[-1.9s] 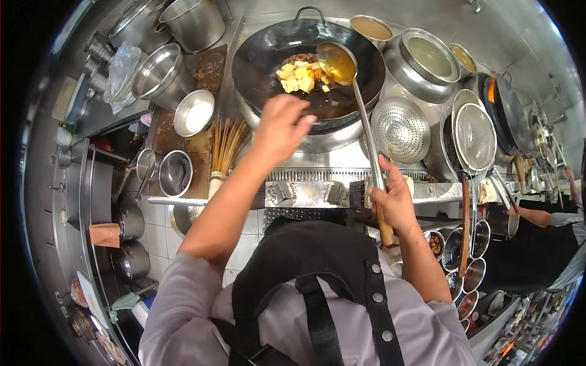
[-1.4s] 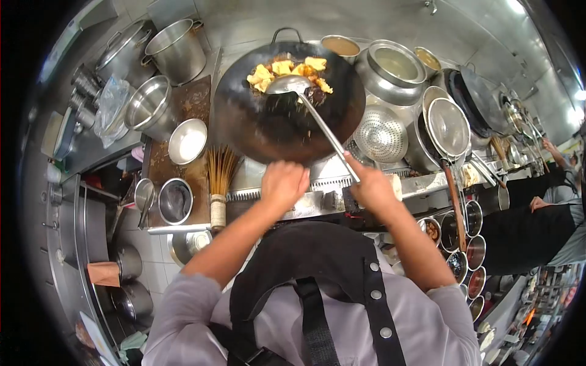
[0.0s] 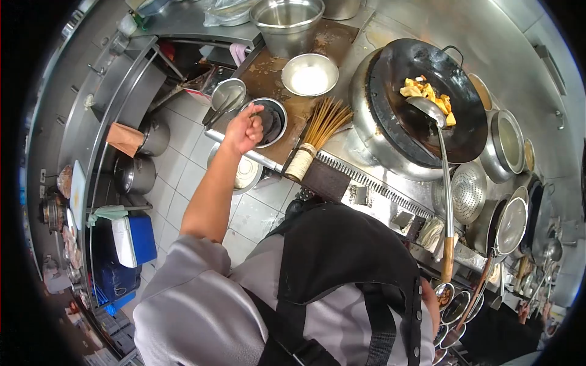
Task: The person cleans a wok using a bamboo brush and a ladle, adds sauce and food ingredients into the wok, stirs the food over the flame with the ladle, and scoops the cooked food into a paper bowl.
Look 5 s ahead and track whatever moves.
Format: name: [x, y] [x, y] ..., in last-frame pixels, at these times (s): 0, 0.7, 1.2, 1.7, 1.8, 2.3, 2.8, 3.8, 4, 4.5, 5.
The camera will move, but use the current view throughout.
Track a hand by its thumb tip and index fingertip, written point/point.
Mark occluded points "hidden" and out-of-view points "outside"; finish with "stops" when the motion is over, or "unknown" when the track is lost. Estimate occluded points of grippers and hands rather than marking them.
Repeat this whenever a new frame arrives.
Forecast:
large black wok: [432, 101] [432, 101] [432, 101] [435, 103] [434, 103] [433, 114] [438, 112] [443, 113] [441, 131] [447, 126] [450, 109]
steel ladle with wooden handle: [446, 174] [451, 177] [467, 181] [440, 199] [434, 202] [452, 165] [453, 175] [453, 173] [456, 196] [456, 184] [439, 195]
dark gray cloth: [266, 122] [266, 121] [382, 175] [417, 141] [418, 143] [399, 184] [405, 174] [406, 174] [398, 195] [409, 177] [397, 153]
golden food pieces: [428, 97] [432, 102] [458, 119] [448, 111] [451, 113] [465, 91] [455, 110] [460, 104] [480, 109] [459, 102] [445, 110]
left hand: [251, 101]/[260, 105] [266, 111]/[267, 97] [374, 146]/[395, 136] [413, 116]/[415, 125] [419, 120]/[420, 126] [405, 167]/[407, 164] [412, 158]/[412, 157] [414, 159]/[413, 157] [407, 176]/[406, 175] [417, 160]/[416, 159] [386, 130]/[403, 139]
right hand: [412, 289]/[415, 272] [443, 224]/[456, 200] [459, 223]/[471, 202] [423, 262]/[437, 244] [423, 265]/[440, 246] [448, 224]/[465, 205] [455, 239]/[467, 219] [455, 238]/[466, 217] [459, 272]/[468, 248] [435, 255]/[450, 240] [420, 257]/[433, 243]

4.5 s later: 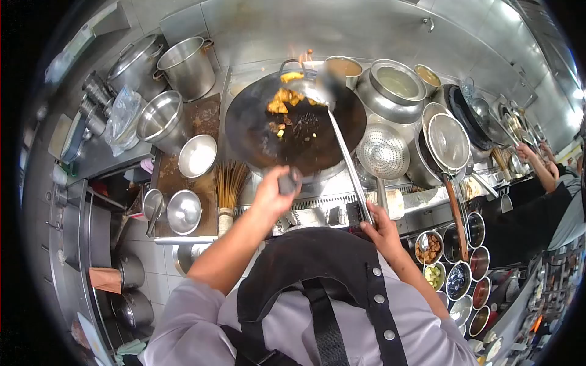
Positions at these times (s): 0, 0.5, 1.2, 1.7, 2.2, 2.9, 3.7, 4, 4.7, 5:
large black wok: [296, 123] [293, 108] [295, 114] [291, 130] [290, 130] [292, 109] [295, 113] [295, 130] [294, 113] [291, 132]
steel ladle with wooden handle: [346, 156] [346, 174] [356, 179] [347, 178] [348, 170] [344, 166] [346, 160] [346, 169] stops
dark gray cloth: [288, 182] [275, 172] [288, 160] [277, 193] [280, 203] [285, 156] [288, 167] [278, 198] [285, 167] [279, 208]
golden food pieces: [287, 99] [290, 112] [296, 118] [295, 106] [291, 103] [286, 117] [299, 109] [301, 98] [295, 114] [296, 95]
left hand: [286, 166]/[286, 166] [256, 162]/[275, 158] [287, 144]/[290, 144] [276, 176]/[277, 175] [278, 183]/[279, 184] [282, 139]/[283, 140] [287, 152]/[288, 152] [280, 177]/[279, 179] [284, 151]/[284, 152] [280, 186]/[281, 186]
right hand: [363, 223]/[368, 202] [360, 233]/[364, 215] [398, 231]/[393, 207] [395, 232]/[389, 210] [388, 228]/[385, 204] [357, 229]/[360, 211] [384, 203]/[380, 183] [389, 223]/[384, 200] [383, 211]/[380, 189] [386, 218]/[382, 194]

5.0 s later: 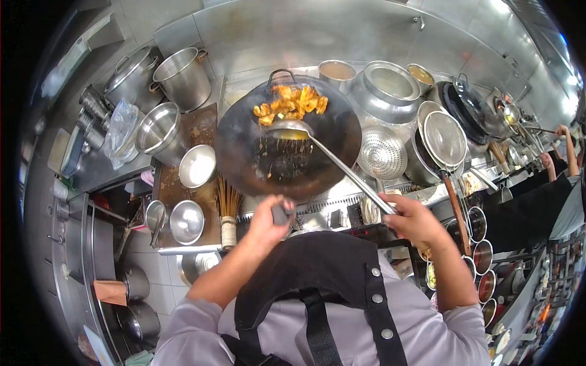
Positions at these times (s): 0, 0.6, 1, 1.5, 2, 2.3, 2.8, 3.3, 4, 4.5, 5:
large black wok: [288, 139] [285, 130] [278, 115] [290, 134] [277, 127] [274, 124] [277, 139] [298, 140] [295, 149] [380, 282] outside
steel ladle with wooden handle: [347, 169] [360, 152] [358, 161] [342, 157] [352, 175] [334, 165] [321, 191] [321, 191] [307, 206] [357, 350] outside
dark gray cloth: [280, 213] [278, 183] [265, 206] [273, 190] [259, 189] [247, 205] [252, 205] [273, 212] [257, 220] [280, 300] outside
golden food pieces: [291, 102] [291, 124] [290, 98] [294, 114] [312, 141] [290, 119] [280, 137] [296, 136] [307, 162] [396, 294] outside
left hand: [280, 192]/[281, 192] [275, 168]/[275, 169] [270, 193]/[264, 187] [273, 173]/[274, 175] [264, 179]/[261, 172] [255, 198]/[249, 184] [262, 194]/[260, 195] [277, 199]/[273, 200] [264, 204]/[266, 207] [292, 288]/[287, 298] outside
right hand: [386, 218]/[381, 194] [382, 208]/[378, 185] [368, 193]/[366, 178] [367, 178]/[364, 185] [376, 190]/[381, 192] [353, 179]/[360, 188] [350, 235]/[342, 236] [363, 240]/[363, 230] [314, 245]/[313, 239] outside unknown

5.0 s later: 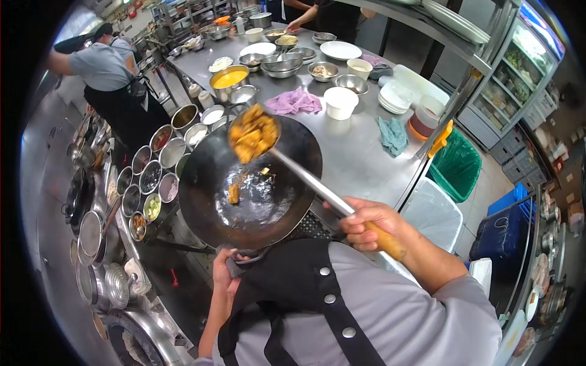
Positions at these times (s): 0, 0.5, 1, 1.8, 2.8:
large black wok: [250, 181] [280, 152] [264, 155] [264, 154] [253, 138]
steel ladle with wooden handle: [313, 183] [382, 133] [382, 134] [376, 135] [306, 166]
dark gray cloth: [234, 265] [263, 230] [246, 235] [245, 233] [249, 205]
golden food pieces: [254, 134] [354, 88] [351, 99] [346, 102] [346, 102]
left hand: [231, 248]/[233, 248] [260, 216]/[263, 216] [246, 221]/[248, 221] [244, 218]/[247, 218] [252, 194]/[257, 194]
right hand: [352, 217]/[329, 203] [387, 159]/[382, 147] [389, 169]/[391, 148] [387, 176]/[390, 152] [326, 207]/[321, 184]

